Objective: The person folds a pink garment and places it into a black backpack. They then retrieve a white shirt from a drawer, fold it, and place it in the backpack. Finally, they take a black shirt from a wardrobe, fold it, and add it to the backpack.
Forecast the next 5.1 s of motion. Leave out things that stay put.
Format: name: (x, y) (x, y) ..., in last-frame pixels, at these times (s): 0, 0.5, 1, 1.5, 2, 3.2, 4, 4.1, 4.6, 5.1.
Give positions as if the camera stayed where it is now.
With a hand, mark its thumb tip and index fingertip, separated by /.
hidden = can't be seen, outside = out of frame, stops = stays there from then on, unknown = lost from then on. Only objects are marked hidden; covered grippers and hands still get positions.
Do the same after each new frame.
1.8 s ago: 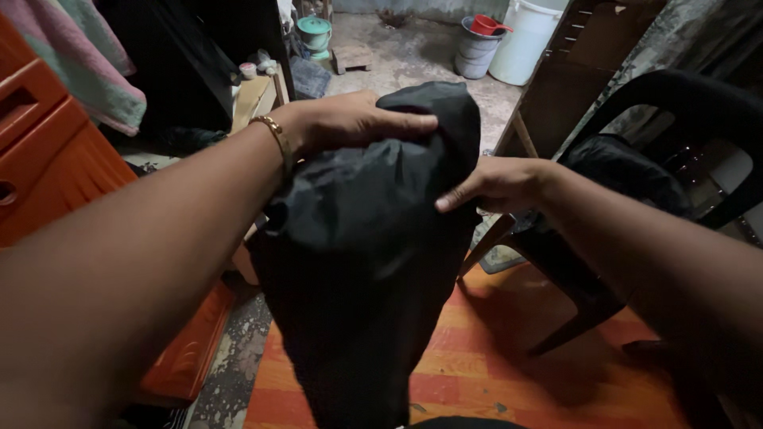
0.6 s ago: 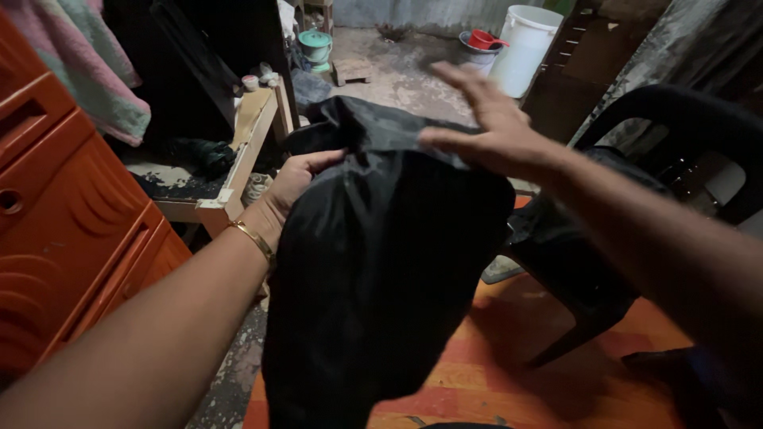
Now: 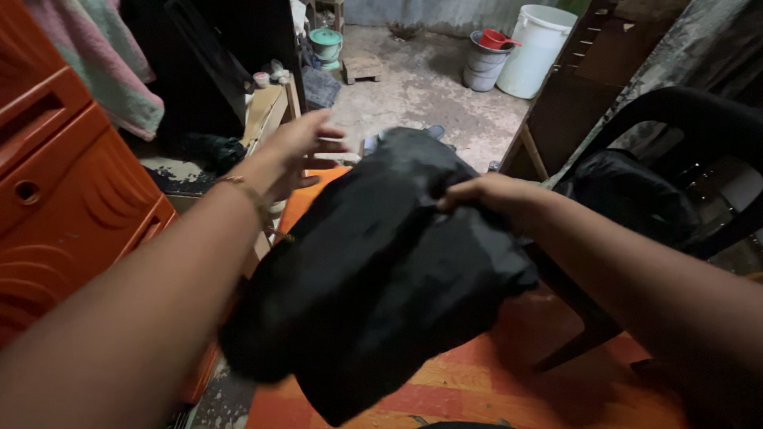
black shirt: (387, 262) (418, 224) (428, 234) (427, 235) (411, 223) (451, 225) (607, 175) (632, 164) (584, 165) (585, 167)
left hand: (326, 118)/(347, 143) (331, 179)/(314, 164) (291, 187)/(290, 196) (314, 170)/(305, 161) (330, 190)/(380, 192) (420, 182)/(440, 206) (586, 144)/(583, 139) (592, 123)/(611, 128) (558, 144)/(580, 158) (571, 151)/(575, 167)
right hand: (445, 202)/(440, 208) (477, 178)/(465, 190) (498, 181)/(486, 189) (486, 184)/(470, 196) (458, 182)/(438, 187) (475, 187)/(460, 199) (640, 138)/(599, 173) (680, 130)/(626, 162) (631, 137)/(599, 157) (617, 146)/(593, 160)

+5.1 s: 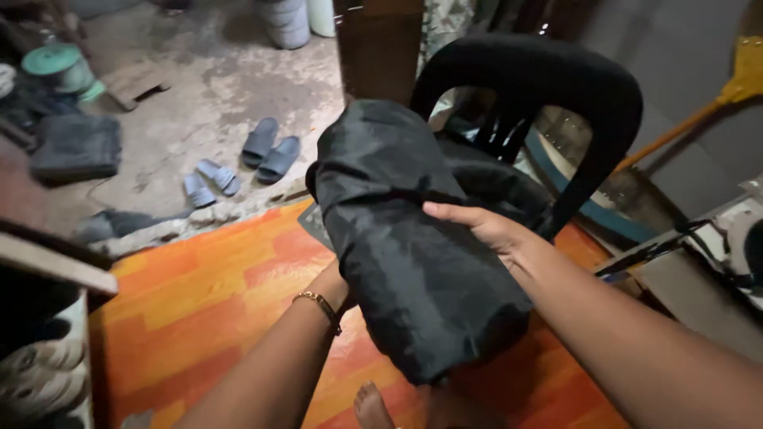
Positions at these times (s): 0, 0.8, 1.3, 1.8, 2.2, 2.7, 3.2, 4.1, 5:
black shirt: (411, 238) (569, 126) (573, 97) (535, 112) (523, 146) (495, 170) (493, 172) (508, 164) (508, 164)
black backpack: (495, 185) (495, 185) (495, 185) (495, 185) (474, 246) (464, 252) (492, 233) (481, 231) (480, 227)
white shirt: hidden (467, 245) (472, 232) (496, 216) (518, 226) (489, 199) stops
red lanyard with ID card: hidden hidden hidden hidden hidden hidden hidden (455, 292) (450, 257)
left hand: (387, 221)/(402, 233) (448, 263)/(445, 258) (459, 260)/(454, 254) (474, 270)/(477, 258) (474, 269)/(472, 271) (418, 174)/(417, 179) (451, 186)/(403, 182) (446, 290)/(414, 283) (446, 269)/(433, 267)
right hand: (433, 207)/(416, 226) (537, 170)/(540, 125) (525, 197)/(526, 143) (509, 182)/(519, 138) (518, 234)/(492, 205) (505, 256)/(475, 225) (486, 234)/(477, 204) (455, 298)/(452, 302) (468, 280)/(455, 259)

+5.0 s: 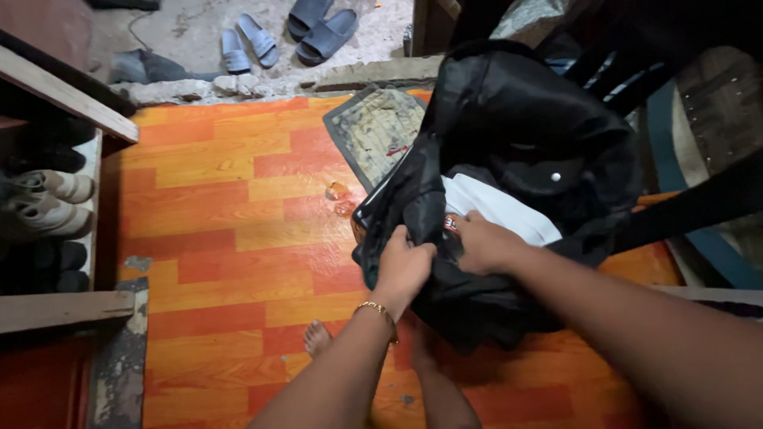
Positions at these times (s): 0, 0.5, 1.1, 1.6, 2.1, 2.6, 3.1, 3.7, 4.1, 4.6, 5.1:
black shirt: (531, 181) (531, 181) (531, 181) (496, 200) (509, 226) (509, 226) (509, 226) (509, 226) (509, 226) (509, 226) hidden
black backpack: (501, 203) (495, 212) (491, 211) (495, 215) (493, 222) (483, 234) (478, 241) (488, 247) (482, 243) (501, 238) (489, 246)
white shirt: (501, 211) (481, 185) (456, 242) (476, 260) stops
red lanyard with ID card: (451, 224) (501, 213) (445, 272) (463, 274) stops
left hand: (431, 244)/(420, 234) (405, 260)/(385, 249) (421, 253)/(404, 251) (424, 249)/(399, 241) (446, 298)/(433, 266) (463, 361)/(472, 351) (471, 422)/(495, 391) (406, 306)/(392, 290) (418, 242)/(368, 253) (391, 241)/(384, 250) (309, 278)/(307, 277)
right hand: (456, 261)/(453, 230) (490, 246)/(489, 232) (450, 269)/(462, 237) (485, 257)/(490, 203) (535, 277)/(528, 236) (563, 327)/(559, 297) (540, 310)/(544, 306) (575, 308)/(567, 311) (571, 238)/(615, 222) (612, 232)/(633, 221) (416, 209)/(421, 204)

